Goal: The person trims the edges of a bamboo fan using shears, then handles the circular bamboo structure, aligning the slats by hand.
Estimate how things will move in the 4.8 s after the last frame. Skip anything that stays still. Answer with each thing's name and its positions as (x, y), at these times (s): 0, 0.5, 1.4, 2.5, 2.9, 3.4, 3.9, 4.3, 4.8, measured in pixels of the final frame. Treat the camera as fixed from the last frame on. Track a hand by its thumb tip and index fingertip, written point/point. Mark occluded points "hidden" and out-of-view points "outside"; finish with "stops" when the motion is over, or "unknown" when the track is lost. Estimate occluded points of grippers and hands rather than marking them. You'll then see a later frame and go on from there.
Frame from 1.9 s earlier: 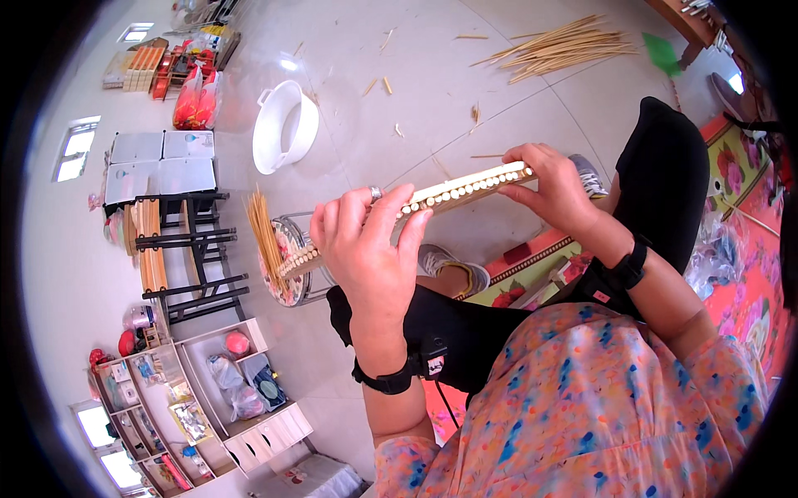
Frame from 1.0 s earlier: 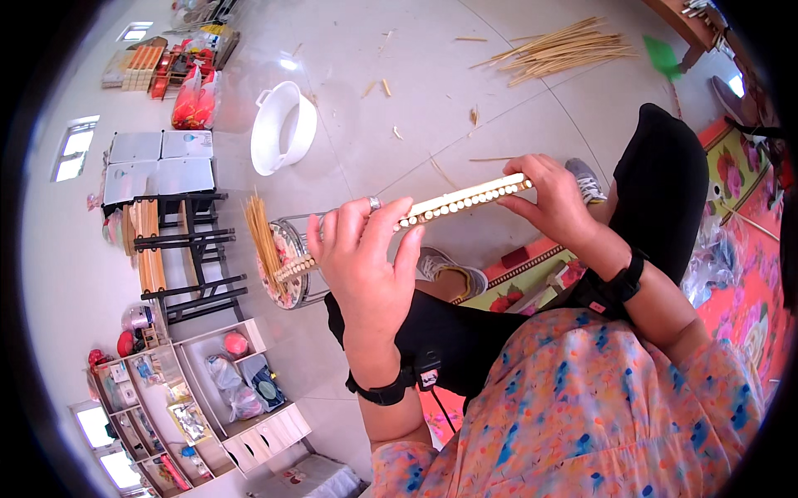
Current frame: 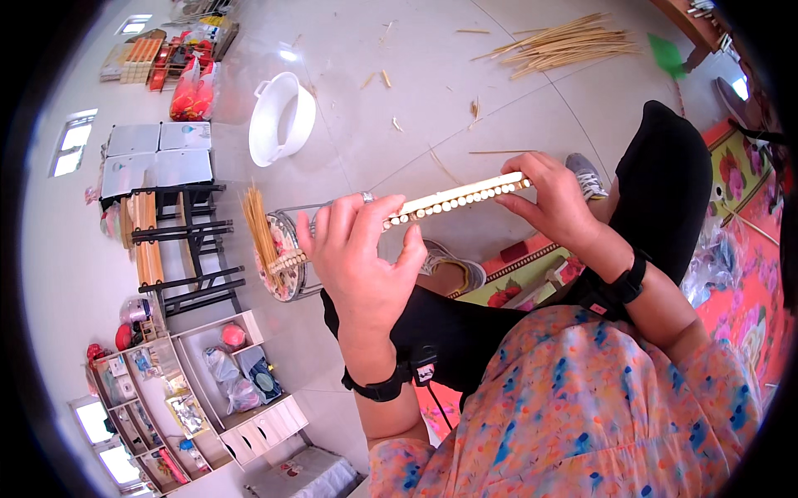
round bamboo slat mat: (404, 214) (403, 211) (408, 206) (443, 204) (431, 202) (422, 210) (390, 199) (391, 199) (383, 209)
left hand: (409, 230)/(397, 207) (407, 218)/(391, 196) (369, 234)/(352, 211) (432, 227)/(392, 190) (341, 241)/(322, 232) (303, 247)/(293, 240) (407, 223)/(354, 173) (398, 212)/(362, 180) (355, 219)/(316, 184)
right hand: (502, 197)/(510, 175) (500, 196)/(509, 172) (510, 192)/(515, 156) (491, 199)/(495, 160) (558, 177)/(561, 136) (535, 172)/(537, 126) (494, 197)/(483, 163) (510, 232)/(505, 186) (505, 252)/(500, 226)

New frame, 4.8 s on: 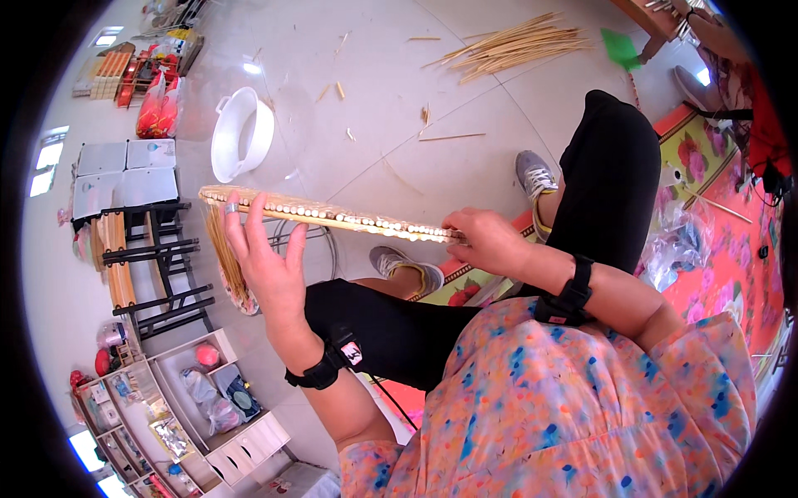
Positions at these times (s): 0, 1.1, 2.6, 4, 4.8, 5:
round bamboo slat mat: (330, 217) (350, 218) (362, 216) (344, 222) (346, 226) (351, 223)
left hand: (303, 227)/(264, 195) (318, 258)/(295, 231) (313, 253)/(277, 235) (313, 239)/(267, 214) (403, 222)/(384, 202) (418, 226)/(398, 209)
right hand: (454, 251)/(448, 226) (472, 250)/(453, 228) (459, 178)/(457, 149) (406, 208)/(403, 182) (464, 213)/(461, 189) (475, 216)/(473, 194)

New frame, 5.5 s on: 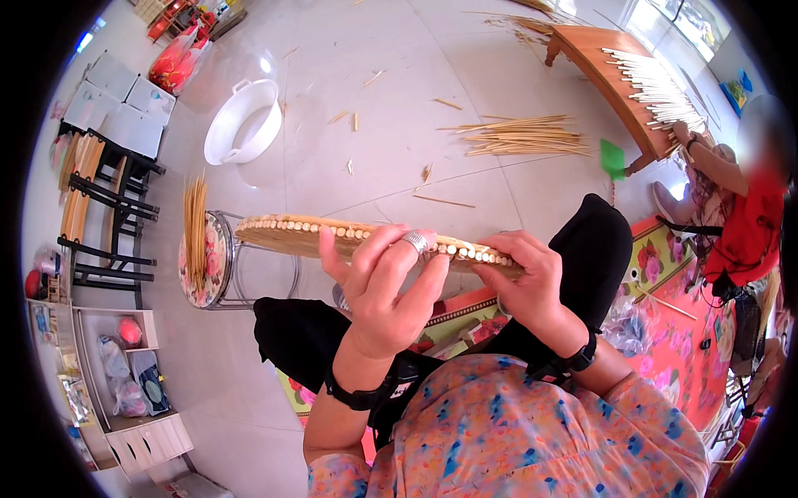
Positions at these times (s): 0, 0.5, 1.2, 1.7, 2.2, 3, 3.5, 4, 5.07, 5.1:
round bamboo slat mat: (374, 240) (373, 249) (378, 247) (367, 253) (368, 251) (372, 248) (372, 249) (388, 232) (358, 220) (357, 219)
left hand: (435, 260)/(439, 258) (436, 264)/(420, 236) (409, 269)/(400, 238) (373, 290)/(364, 247) (382, 297)/(377, 253) (383, 304)/(382, 256) (369, 294)/(365, 254) (233, 338)/(226, 330) (370, 367)/(374, 362) (367, 367)/(373, 362)
right hand: (478, 265)/(484, 246) (474, 272)/(482, 253) (474, 292)/(470, 263) (442, 343)/(440, 307) (440, 354)/(425, 303) (438, 348)/(407, 306) (458, 332)/(422, 294) (493, 269)/(479, 203) (450, 280)/(415, 215) (451, 283)/(415, 219)

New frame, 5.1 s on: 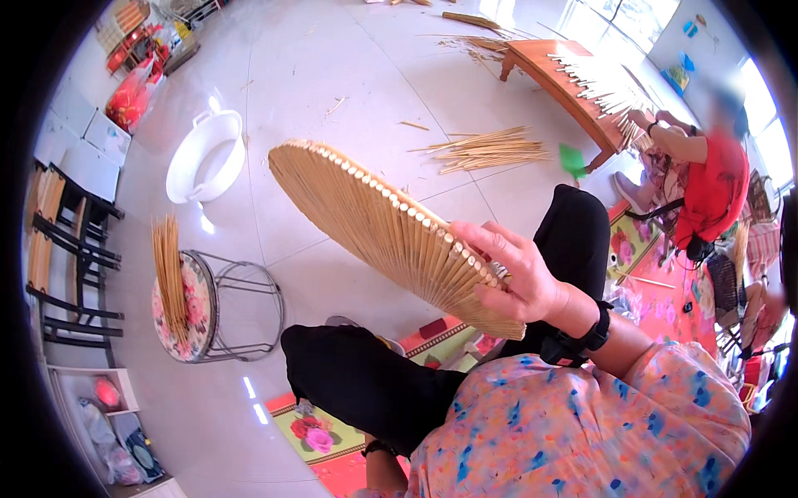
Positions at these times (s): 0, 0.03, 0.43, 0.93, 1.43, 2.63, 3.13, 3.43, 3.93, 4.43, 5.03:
round bamboo slat mat: (387, 234) (388, 233) (393, 222) (403, 232) (398, 241) (406, 236) (406, 230) (408, 227) (409, 229) (424, 245) (396, 250)
green-handled shears: hidden hidden (242, 424) (353, 393) (368, 409) (367, 403) (355, 400) (366, 394) (267, 360) (340, 195) (256, 176)
left hand: (374, 400)/(376, 395) (372, 401)/(375, 394) (280, 428)/(267, 423) (354, 443)/(332, 419) (348, 463)/(334, 434) (351, 458)/(335, 425) (353, 457)/(330, 417) (351, 450)/(334, 405) (378, 399)/(340, 372) (398, 215)/(372, 215) (314, 175)/(299, 194)
right hand: (487, 282)/(456, 219) (490, 283)/(459, 222) (487, 299)/(460, 242) (491, 319)/(469, 266) (498, 331)/(471, 292) (498, 327)/(476, 277) (500, 319)/(476, 274) (499, 324)/(478, 269) (485, 320)/(465, 265) (495, 338)/(478, 277) (484, 347)/(462, 292)

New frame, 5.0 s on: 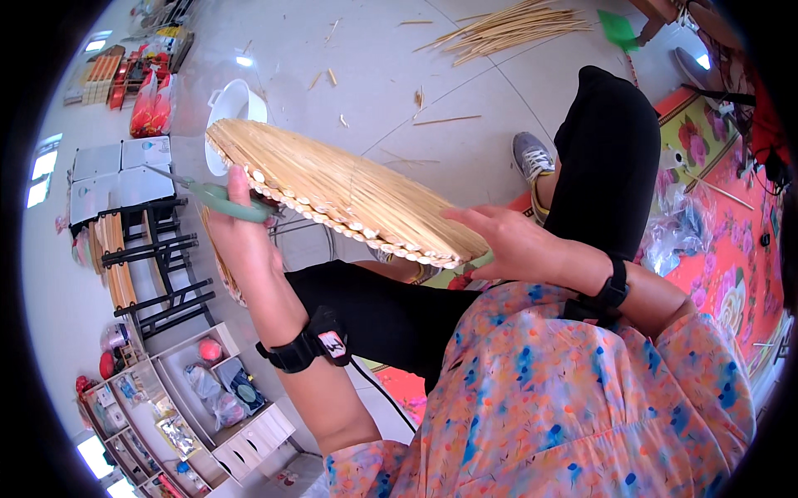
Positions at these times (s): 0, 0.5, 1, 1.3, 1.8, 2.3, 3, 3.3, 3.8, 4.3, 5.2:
round bamboo slat mat: (343, 193) (328, 178) (310, 185) (309, 190) (349, 208) (366, 204) (392, 130) (412, 119) (384, 134) (353, 155) (341, 169)
green-handled shears: (199, 190) (205, 233) (257, 208) (241, 216) (233, 263) (262, 269) (320, 251) (367, 239) (361, 278) (361, 283) (371, 302)
left hand: (238, 165)/(248, 174) (241, 211)/(249, 216) (315, 197)/(294, 203) (297, 202)/(275, 201) (276, 242)/(262, 224) (285, 250)/(282, 234) (363, 258)/(344, 258) (410, 259)/(388, 254) (370, 316)/(348, 298) (351, 338)/(331, 315) (355, 359)/(335, 330)
right hand: (480, 276)/(448, 215) (443, 240)/(424, 207) (412, 241)/(394, 210) (396, 249)/(387, 216) (412, 256)/(391, 221) (440, 234)/(402, 210) (425, 86)/(444, 49) (419, 126)/(447, 78) (426, 160)/(425, 107) (430, 196)/(411, 145) (432, 226)/(409, 176)

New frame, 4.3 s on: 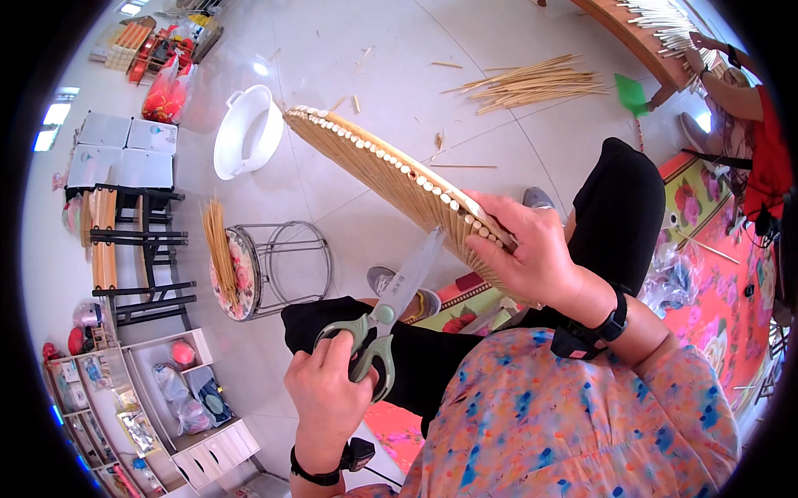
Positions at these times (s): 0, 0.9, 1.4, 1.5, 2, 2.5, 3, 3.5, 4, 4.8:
round bamboo slat mat: (405, 189) (392, 201) (380, 230) (381, 233) (384, 232) (375, 239) (362, 244) (368, 232) stops
green-handled shears: (383, 315) (393, 334) (383, 360) (386, 362) (352, 387) (388, 370) (382, 382) (386, 363) (390, 365) (384, 370)
left hand: (364, 368)/(352, 343) (368, 389)/(355, 358) (357, 420)/(341, 387) (359, 422)/(345, 391) (375, 399)/(357, 383) (373, 413)/(358, 395) (367, 439)/(347, 415) (365, 415)/(350, 397) (377, 407)/(360, 389) (363, 425)/(346, 404)
right hand: (472, 240)/(464, 190) (470, 268)/(461, 220) (466, 296)/(451, 248) (467, 299)/(452, 251) (464, 291)/(445, 247) (460, 301)/(441, 258) (451, 315)/(430, 273) (454, 306)/(438, 259) (458, 294)/(447, 246) (456, 301)/(441, 252)

